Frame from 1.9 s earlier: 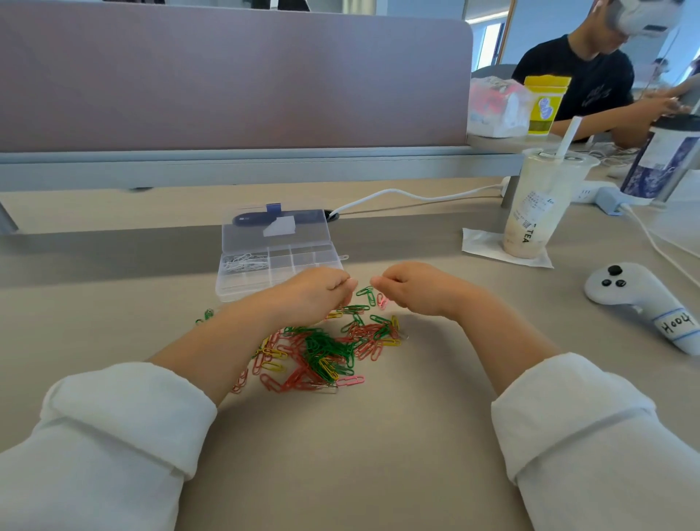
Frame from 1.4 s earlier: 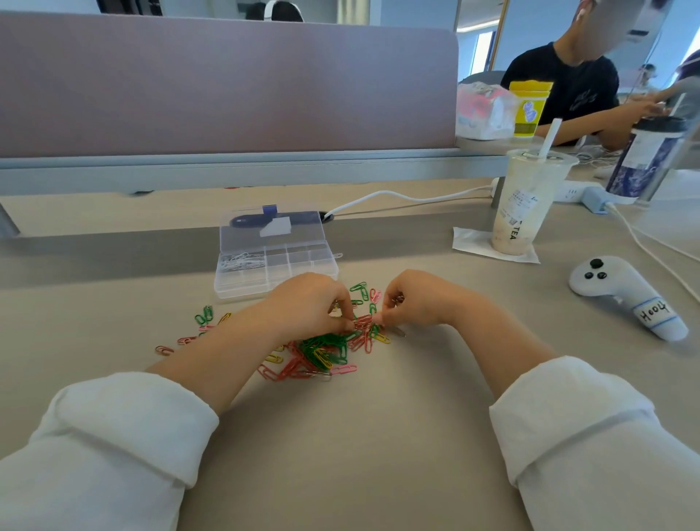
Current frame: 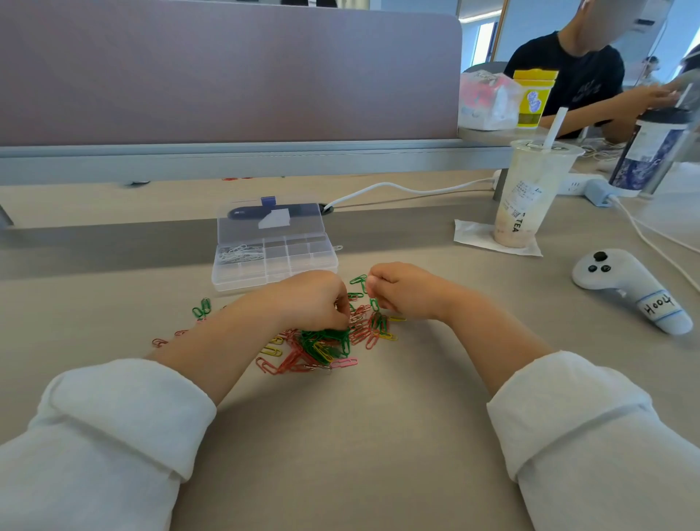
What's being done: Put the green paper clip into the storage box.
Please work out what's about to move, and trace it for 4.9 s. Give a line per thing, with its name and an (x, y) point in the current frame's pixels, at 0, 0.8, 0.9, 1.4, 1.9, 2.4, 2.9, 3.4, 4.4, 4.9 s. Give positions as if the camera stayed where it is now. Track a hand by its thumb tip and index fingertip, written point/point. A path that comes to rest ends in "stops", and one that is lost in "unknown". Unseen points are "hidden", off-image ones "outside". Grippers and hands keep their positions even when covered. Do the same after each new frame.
bunch of silver paper clips: hidden hidden (387, 293) (370, 299) (351, 304) (349, 312) (355, 308) (355, 312) hidden hidden
bunch of silver paper clips: hidden hidden hidden hidden (286, 354) (280, 345) (276, 337) hidden hidden (270, 331)
left hand: (351, 316)/(347, 317) (339, 280)/(328, 289) (338, 278)/(329, 287) (292, 310)/(308, 319) (322, 370)/(319, 358) (293, 352)/(312, 350) (302, 340)/(296, 348) (287, 302)/(297, 301) (296, 301)/(277, 334) (303, 346)/(301, 343)
right hand: (369, 278)/(373, 297) (361, 310)/(365, 306) (359, 308)/(367, 306) (315, 344)/(322, 335) (337, 317)/(334, 320) (335, 336)/(328, 336) (345, 327)/(343, 331) (330, 344)/(337, 338) (331, 320)/(337, 322) (322, 306)/(356, 322)

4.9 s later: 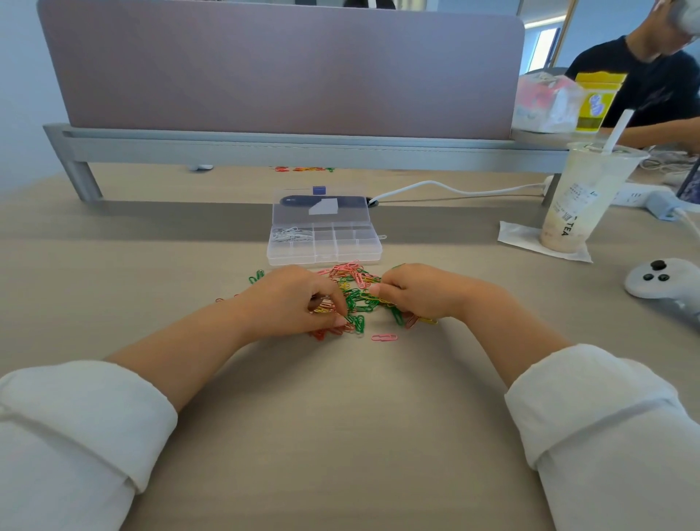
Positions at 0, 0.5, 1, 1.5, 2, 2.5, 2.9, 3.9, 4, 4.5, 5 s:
left hand: (347, 318)/(345, 315) (329, 315)/(325, 314) (335, 300)/(340, 296) (343, 293)/(350, 289) (334, 312)/(332, 304) (329, 311)/(323, 303) (338, 303)/(340, 295) (340, 296)/(335, 298) (343, 279)/(336, 285) (291, 235)/(307, 240) (263, 232)/(282, 235)
right hand: (366, 284)/(398, 302) (365, 287)/(381, 297) (361, 300)/(359, 305) (365, 310)/(367, 309) (364, 310)/(367, 307) (365, 310)/(368, 309) (363, 310)/(368, 310) (362, 310)/(367, 310) (361, 310)/(367, 310) (341, 269)/(352, 295) (308, 234)/(313, 242)

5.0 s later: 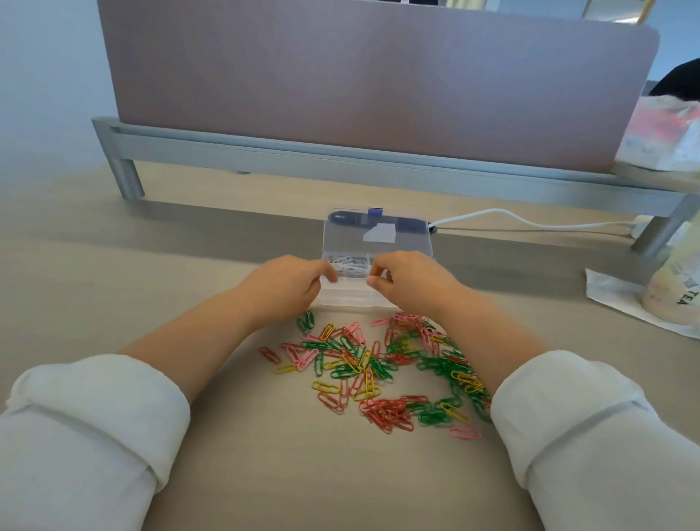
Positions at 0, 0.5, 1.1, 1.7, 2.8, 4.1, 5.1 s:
clear plastic storage box: (377, 258) (378, 273) (378, 278) (379, 280) (383, 282) stops
left hand: (316, 267)/(336, 269) (305, 285)/(327, 301) (309, 305)/(313, 304) (308, 315)/(303, 316) (302, 301)/(296, 309) (319, 308)/(297, 338) (321, 328)/(316, 334)
right hand: (367, 273)/(370, 280) (370, 303)/(391, 314) (375, 313)/(395, 315) (378, 316)/(396, 320) (332, 340)/(346, 323) (338, 360)/(340, 359) (352, 315)/(369, 320)

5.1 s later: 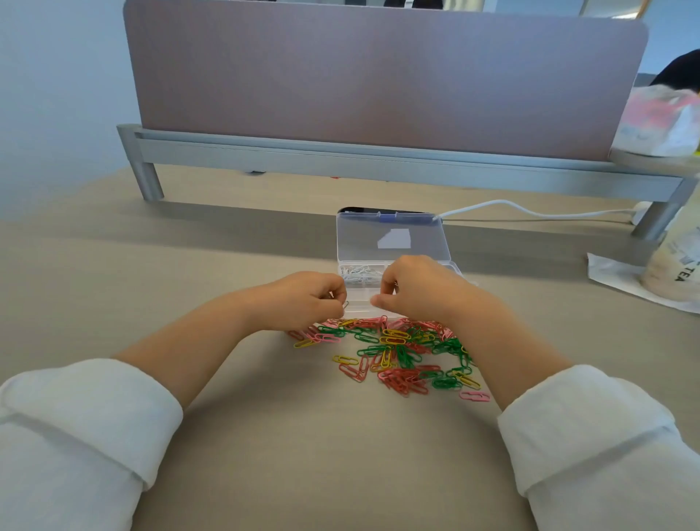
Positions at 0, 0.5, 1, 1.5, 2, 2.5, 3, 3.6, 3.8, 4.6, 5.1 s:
bunch of silver paper clips: hidden hidden hidden (358, 266) (357, 272) (365, 292) (372, 296) stops
left hand: (339, 308)/(335, 311) (341, 269)/(332, 279) (365, 291)/(357, 291) (359, 306)/(336, 318) (357, 301)/(334, 320) (357, 302)/(334, 321) (356, 302)/(331, 322) (356, 302)/(329, 322) (354, 305)/(320, 320) (380, 230)/(393, 252) (368, 247)/(395, 242)
right hand: (367, 296)/(383, 301) (356, 213)/(368, 251) (370, 207)/(368, 243) (340, 238)/(335, 249) (336, 252)/(334, 252) (341, 246)/(335, 250) (368, 222)/(336, 246) (365, 248)/(344, 232) (371, 245)/(351, 232) (400, 302)/(388, 264) (399, 306)/(388, 267)

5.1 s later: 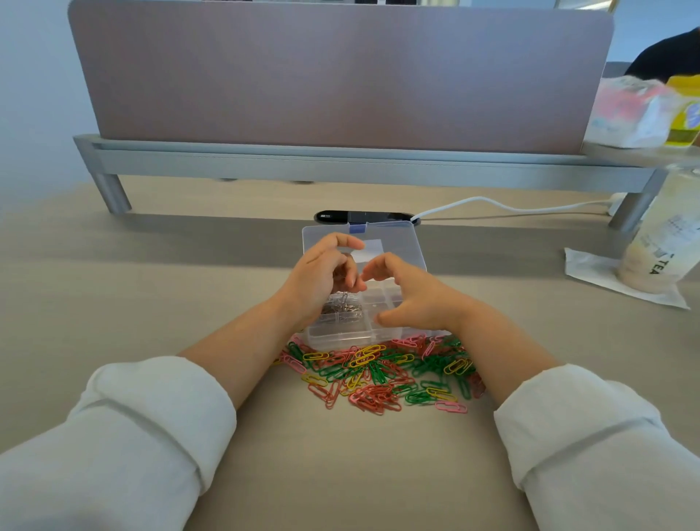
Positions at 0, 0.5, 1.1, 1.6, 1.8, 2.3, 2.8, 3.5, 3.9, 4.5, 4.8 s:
clear plastic storage box: (366, 284) (368, 283) (369, 283) (368, 283) (368, 282) (369, 281) (369, 281) (369, 281) (369, 281) (367, 283) (369, 266)
left hand: (338, 256)/(365, 249) (339, 250)/(367, 251) (342, 253)/(369, 255) (342, 314)/(349, 315) (349, 313)/(349, 321) (349, 319)/(347, 326) (327, 335)/(341, 327) (317, 336)/(324, 327) (326, 321)/(324, 315) (324, 328)/(324, 303) (310, 295)/(311, 284)
right hand: (373, 315)/(361, 275) (373, 314)/(360, 271) (372, 313)/(361, 271) (365, 313)/(356, 303) (361, 310)/(355, 303) (362, 311)/(354, 304) (361, 310)/(354, 303) (360, 311)/(353, 303) (360, 310)/(353, 303) (346, 334)/(345, 308) (351, 308)/(352, 304)

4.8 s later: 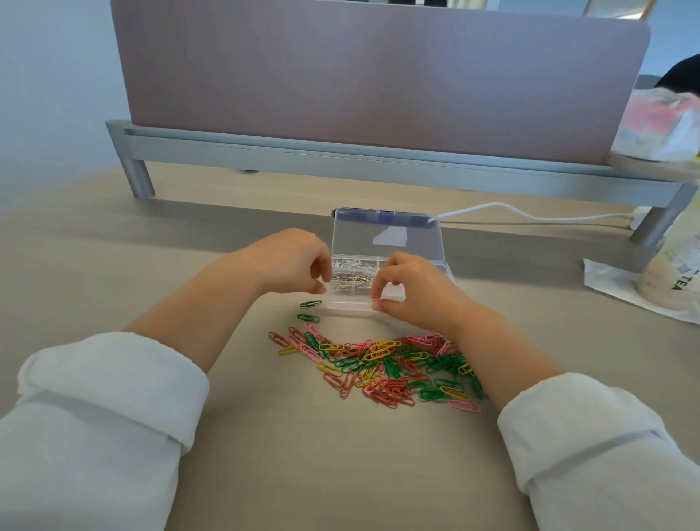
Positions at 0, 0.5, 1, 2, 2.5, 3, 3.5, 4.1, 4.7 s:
bunch of green paper clips: (310, 311) (310, 318) (309, 307) (308, 347) (303, 315) (309, 332) (315, 348) (330, 354) (344, 360)
left hand: (327, 288)/(329, 277) (311, 311)/(308, 307) (305, 298)/(313, 308) (308, 339)/(313, 335) (312, 318)/(316, 318) (309, 310)/(316, 329) (319, 342)/(315, 341) (324, 315)/(341, 334) (349, 353)/(344, 342)
right hand: (368, 303)/(369, 299) (337, 343)/(331, 335) (348, 321)/(344, 318) (337, 343)/(342, 340) (356, 314)/(340, 325) (373, 336)/(361, 343) (366, 340)/(366, 339) (358, 340)/(368, 345) (371, 335)/(369, 335)

